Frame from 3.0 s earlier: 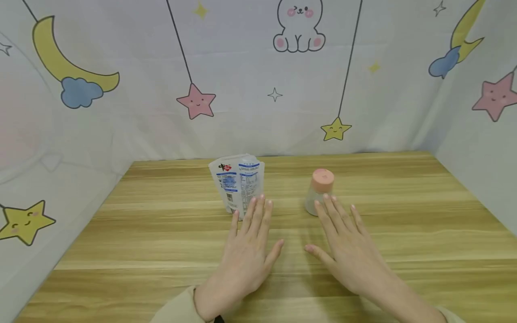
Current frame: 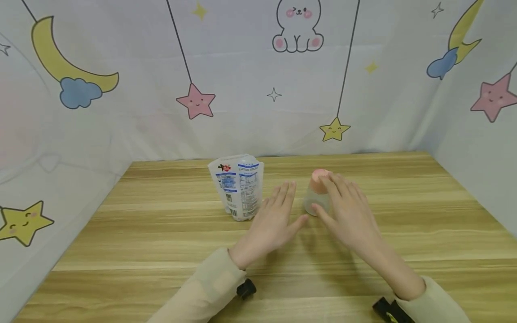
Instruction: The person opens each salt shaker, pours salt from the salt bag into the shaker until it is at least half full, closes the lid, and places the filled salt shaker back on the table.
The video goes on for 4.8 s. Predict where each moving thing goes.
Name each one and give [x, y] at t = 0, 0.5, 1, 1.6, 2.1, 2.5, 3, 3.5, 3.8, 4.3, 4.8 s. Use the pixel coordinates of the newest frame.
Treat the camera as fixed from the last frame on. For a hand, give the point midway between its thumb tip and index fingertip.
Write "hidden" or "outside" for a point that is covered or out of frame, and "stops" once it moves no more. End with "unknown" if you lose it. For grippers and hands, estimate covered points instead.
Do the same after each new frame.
left hand: [296, 197] [299, 195] [303, 190] [304, 189] [308, 187] [314, 187] [317, 188] stops
right hand: [312, 191] [312, 186] [314, 182] stops

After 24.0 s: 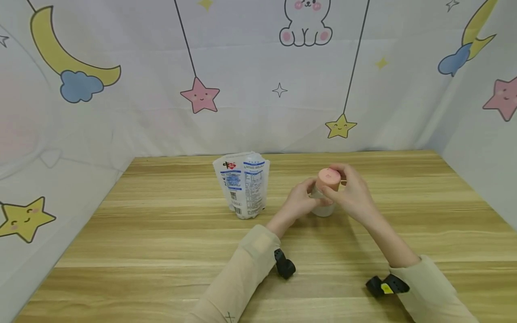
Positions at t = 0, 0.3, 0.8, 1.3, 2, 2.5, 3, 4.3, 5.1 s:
pink salt shaker lid: [329, 179] [329, 179] [329, 179] [330, 177] [334, 175] [342, 175] [350, 176] [357, 193] [354, 201]
right hand: [321, 176] [320, 176] [320, 176] [321, 174] [327, 172] [332, 169] [341, 172] [345, 191] [344, 197]

